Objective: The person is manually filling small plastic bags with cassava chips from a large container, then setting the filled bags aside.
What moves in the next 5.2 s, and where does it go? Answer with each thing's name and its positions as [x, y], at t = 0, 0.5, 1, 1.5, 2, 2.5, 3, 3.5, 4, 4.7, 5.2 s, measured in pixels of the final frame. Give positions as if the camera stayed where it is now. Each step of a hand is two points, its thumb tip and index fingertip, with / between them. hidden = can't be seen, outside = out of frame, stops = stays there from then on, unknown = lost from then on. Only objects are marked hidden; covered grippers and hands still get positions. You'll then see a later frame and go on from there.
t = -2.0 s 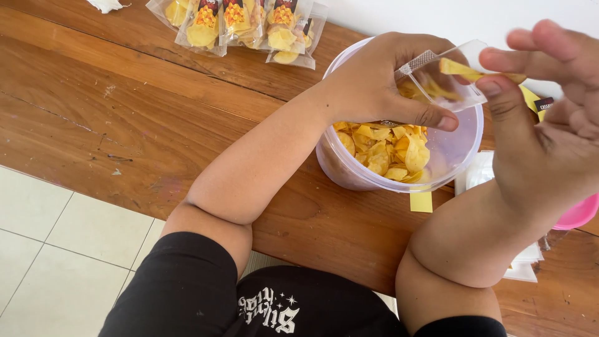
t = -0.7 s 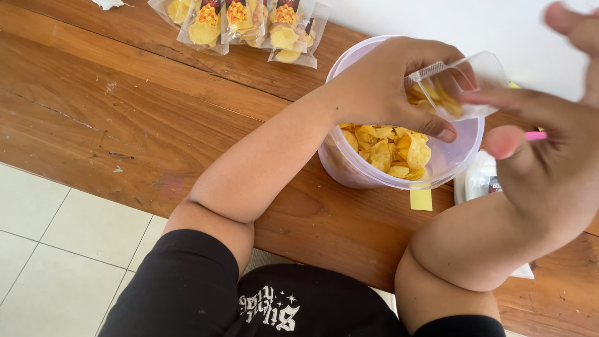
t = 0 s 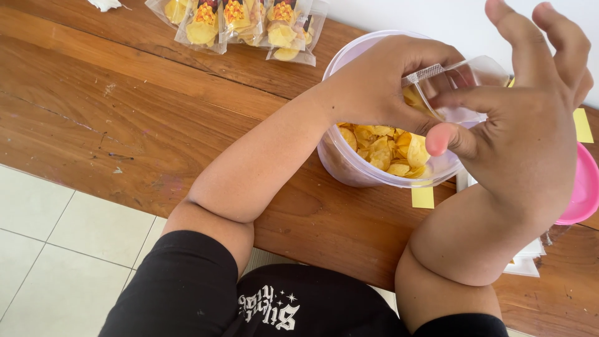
clear labeled cassava chips bag: [421, 99] [424, 99] [410, 95] [408, 94] [418, 96] [420, 91] [418, 90] [430, 94] [435, 98] [436, 100] [447, 97]
left hand: [457, 140]/[460, 97] [459, 140]/[461, 98] [458, 68]/[446, 43] [460, 48]/[439, 48] [460, 44]/[452, 47] [446, 27]/[445, 29] [441, 25]/[445, 28] [435, 21]/[435, 36] [438, 30]/[429, 42] [440, 53]/[435, 57] [456, 84]/[444, 65]
right hand: [432, 140]/[442, 92] [449, 138]/[444, 95] [474, 58]/[540, 6] [460, 47]/[515, 8] [470, 50]/[480, 52] [478, 49]/[488, 57] [478, 49]/[487, 55] [487, 45]/[496, 55] [487, 49]/[497, 55] [470, 57]/[485, 66] [478, 82]/[486, 84]

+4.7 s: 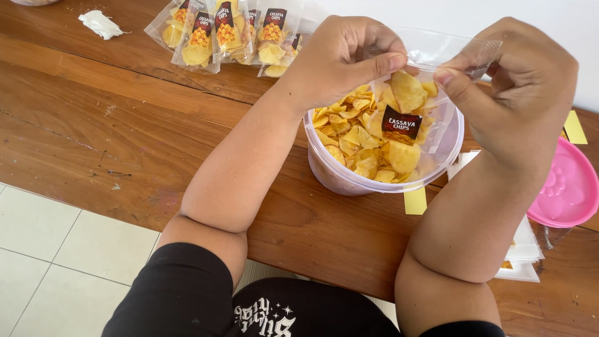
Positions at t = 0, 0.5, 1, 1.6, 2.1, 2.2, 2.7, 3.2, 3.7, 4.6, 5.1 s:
clear labeled cassava chips bag: [408, 105] [418, 102] [424, 111] [418, 106] [414, 105] [413, 107] [405, 90] [448, 69] [419, 55] [426, 47] [470, 37]
left hand: [405, 61]/[402, 65] [422, 89]/[412, 72] [424, 95]/[411, 97] [429, 85]/[431, 79] [424, 78]/[422, 78] [421, 78]/[420, 78] [399, 29]/[403, 19] [419, 76]/[407, 61] [391, 24]/[371, 38] [394, 21]/[376, 37] [412, 41]/[411, 40]
right hand: [437, 64]/[451, 70] [447, 86]/[454, 88] [444, 106]/[453, 95] [438, 84]/[447, 78] [436, 76]/[443, 80] [436, 77]/[441, 81] [448, 64]/[470, 40] [516, 14]/[540, 29] [439, 68]/[454, 56] [465, 33]/[475, 36] [545, 1]/[545, 15]

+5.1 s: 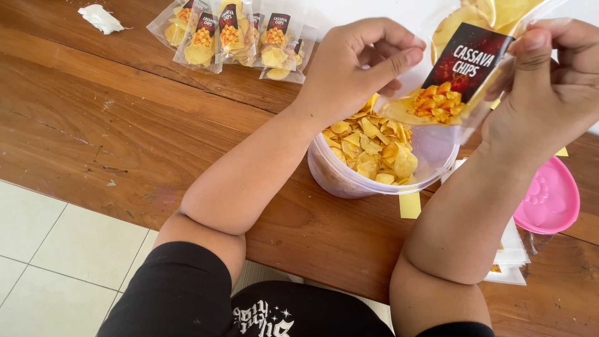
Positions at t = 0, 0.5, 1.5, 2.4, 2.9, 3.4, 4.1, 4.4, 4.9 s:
clear labeled cassava chips bag: [470, 51] [440, 23] [462, 39] [447, 41] [444, 45] [430, 36] [454, 52] [460, 67] [459, 39]
left hand: [418, 53]/[417, 52] [383, 16]/[383, 29] [414, 40]/[398, 63] [401, 32]/[397, 47] [390, 34]/[387, 46] [370, 13]/[377, 28] [397, 36]/[396, 47] [409, 46]/[404, 57] [461, 111]/[457, 10]
right hand: [538, 23]/[536, 36] [446, 53]/[456, 55] [516, 35]/[508, 29] [522, 31]/[514, 45] [525, 38]/[513, 46] [481, 54]/[454, 89] [510, 55]/[494, 100] [555, 53]/[517, 95] [555, 94]/[477, 71]

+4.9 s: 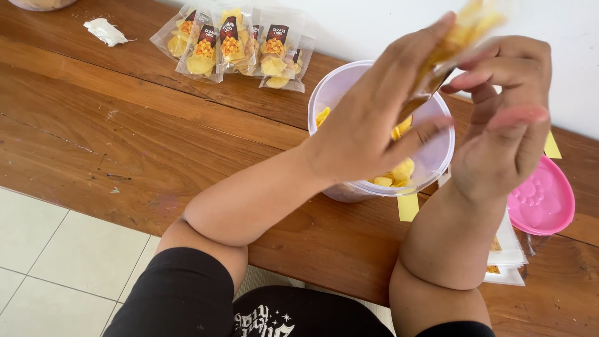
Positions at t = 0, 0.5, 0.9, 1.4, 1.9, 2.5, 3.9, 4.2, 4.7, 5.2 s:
clear labeled cassava chips bag: [445, 54] [419, 42] [449, 82] [414, 49] [341, 24] [262, 26] [246, 74] stops
clear labeled cassava chips bag: [503, 234] [503, 234] [503, 234] [503, 234] [503, 234] [503, 234] [503, 234] [503, 234] [521, 224] hidden
left hand: [452, 120]/[443, 26] [380, 35]/outside [413, 74]/[446, 36] [381, 33]/[403, 21] [298, 51]/[304, 61] [257, 52]/[246, 25] [458, 242]/[486, 196] [456, 265]/[471, 236] [441, 232]/[453, 229] [514, 203]/[526, 144]
right hand: [536, 104]/[465, 82] [444, 94]/[422, 83] [489, 82]/[500, 119] [451, 76]/[431, 68] [362, 107]/[426, 56] [280, 49]/[287, 32] [511, 233]/[523, 170] [492, 212]/[521, 208] [468, 217]/[490, 220] outside

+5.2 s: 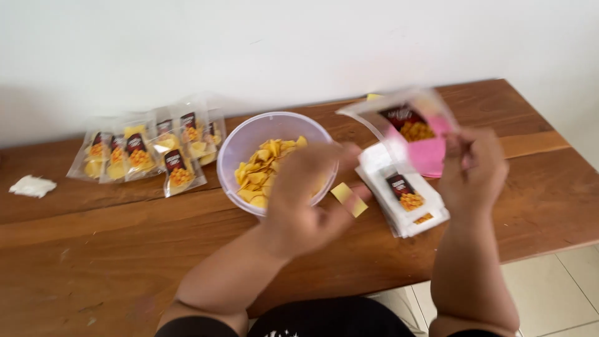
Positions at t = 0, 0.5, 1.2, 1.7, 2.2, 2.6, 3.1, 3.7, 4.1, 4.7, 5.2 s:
clear labeled cassava chips bag: [404, 122] [250, 146] [264, 143] [266, 143] [268, 144] [269, 157] [273, 176] [270, 143] [265, 146] [263, 141] [265, 135]
left hand: [356, 186]/[334, 153] [228, 182]/[234, 87] [299, 170]/[267, 102] [302, 170]/[265, 100] [303, 173]/[262, 97] [292, 198]/[284, 112] [289, 214]/[296, 157] [261, 132]/[254, 107] [267, 153]/[271, 149] [272, 136]/[264, 112] [272, 127]/[259, 123]
right hand: [450, 139]/[441, 140] [288, 148]/[299, 152] [277, 151]/[274, 151] [286, 151]/[280, 152] [287, 150]/[282, 150] [297, 137]/[297, 119] [290, 159]/[283, 158] [283, 122]/[293, 116] [273, 138]/[285, 113] [277, 132]/[271, 114] [286, 116]/[270, 111]

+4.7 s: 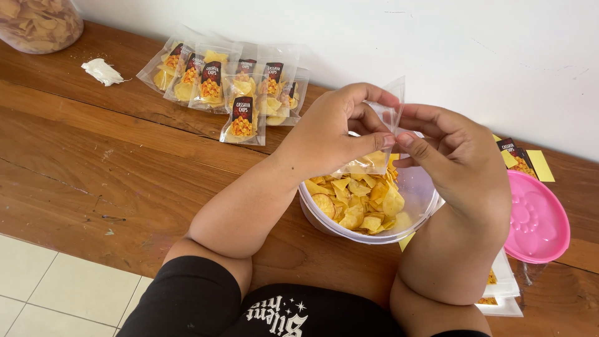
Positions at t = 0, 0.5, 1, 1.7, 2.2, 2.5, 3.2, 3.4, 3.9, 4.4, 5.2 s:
clear labeled cassava chips bag: [376, 140] [384, 135] [387, 128] [384, 113] [380, 107] [399, 102] [418, 134] [439, 129] [460, 138] [464, 133] [405, 152]
left hand: [395, 141]/[397, 107] [406, 132]/[387, 118] [415, 134]/[391, 123] [394, 137]/[390, 124] [374, 130]/[351, 145] [378, 134]/[363, 147] [406, 196]/[409, 184] [408, 195]/[412, 179] [409, 209]/[423, 189] [412, 190]/[413, 182] [424, 216]/[427, 103]
right hand: [400, 137]/[399, 110] [421, 122]/[402, 106] [426, 139]/[406, 109] [401, 140]/[408, 138] [390, 138]/[398, 153] [403, 138]/[413, 163] [413, 210]/[433, 227] [393, 213]/[430, 226] [378, 219]/[425, 239] [426, 193]/[429, 232] [460, 157]/[459, 164]

